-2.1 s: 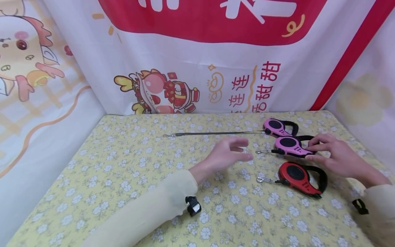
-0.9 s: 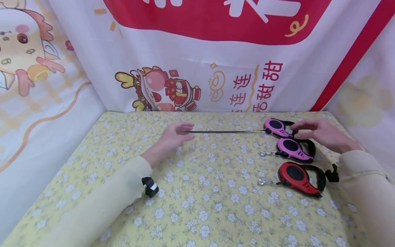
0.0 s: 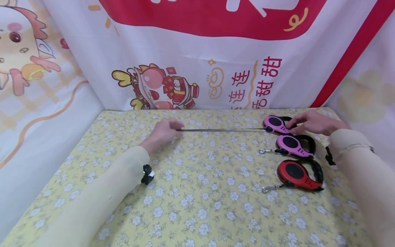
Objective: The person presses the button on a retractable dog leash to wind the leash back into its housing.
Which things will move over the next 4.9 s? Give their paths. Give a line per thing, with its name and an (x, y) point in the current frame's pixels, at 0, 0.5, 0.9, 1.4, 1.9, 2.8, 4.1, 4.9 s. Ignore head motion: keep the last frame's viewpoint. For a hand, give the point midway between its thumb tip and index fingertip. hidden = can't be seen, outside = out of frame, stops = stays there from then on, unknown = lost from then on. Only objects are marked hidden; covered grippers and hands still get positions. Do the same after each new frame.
pink retractable dog leash: (278, 124) (277, 124) (278, 122) (281, 120) (300, 119) (302, 118) (301, 112) (300, 113)
left hand: (180, 130) (181, 132) (177, 135) (170, 115) (165, 111) (159, 114) (157, 116) (159, 118)
right hand: (284, 129) (281, 128) (279, 125) (284, 124) (303, 122) (307, 127) (305, 126) (303, 126)

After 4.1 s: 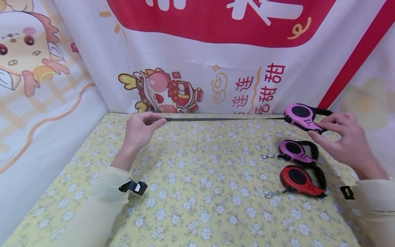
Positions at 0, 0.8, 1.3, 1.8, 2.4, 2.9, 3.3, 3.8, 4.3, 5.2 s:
pink retractable dog leash: (304, 117) (303, 119) (301, 120) (298, 122) (296, 122) (295, 121) (294, 121) (292, 122) stops
left hand: (162, 118) (164, 120) (167, 122) (170, 125) (171, 125) (172, 126) stops
right hand: (308, 131) (306, 132) (304, 132) (302, 134) (299, 135) (297, 133) (296, 134) stops

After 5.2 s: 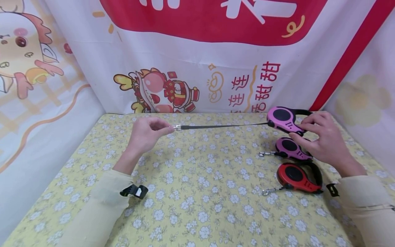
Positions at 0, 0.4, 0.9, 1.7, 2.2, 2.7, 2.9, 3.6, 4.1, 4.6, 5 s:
pink retractable dog leash: (286, 120) (285, 121) (283, 121) (279, 122) (276, 124) (274, 124) (274, 125) (272, 126) (270, 127) stops
left hand: (170, 128) (171, 129) (172, 130) (172, 130) (174, 130) (175, 130) (176, 130) (176, 129) (178, 130) stops
right hand: (291, 134) (291, 134) (289, 134) (285, 137) (283, 138) (281, 139) (280, 139) (277, 140) stops

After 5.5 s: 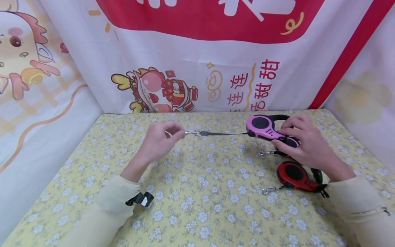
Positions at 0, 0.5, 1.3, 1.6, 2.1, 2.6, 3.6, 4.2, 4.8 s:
pink retractable dog leash: (265, 128) (263, 128) (257, 130) (256, 130) (252, 132) (250, 133) (246, 133) (247, 133) (251, 131)
left hand: (182, 133) (185, 134) (187, 136) (189, 137) (193, 139) (196, 141) (201, 146) stops
right hand: (271, 141) (269, 142) (264, 144) (264, 144) (261, 145) (258, 146) (256, 148) (255, 147) (261, 145)

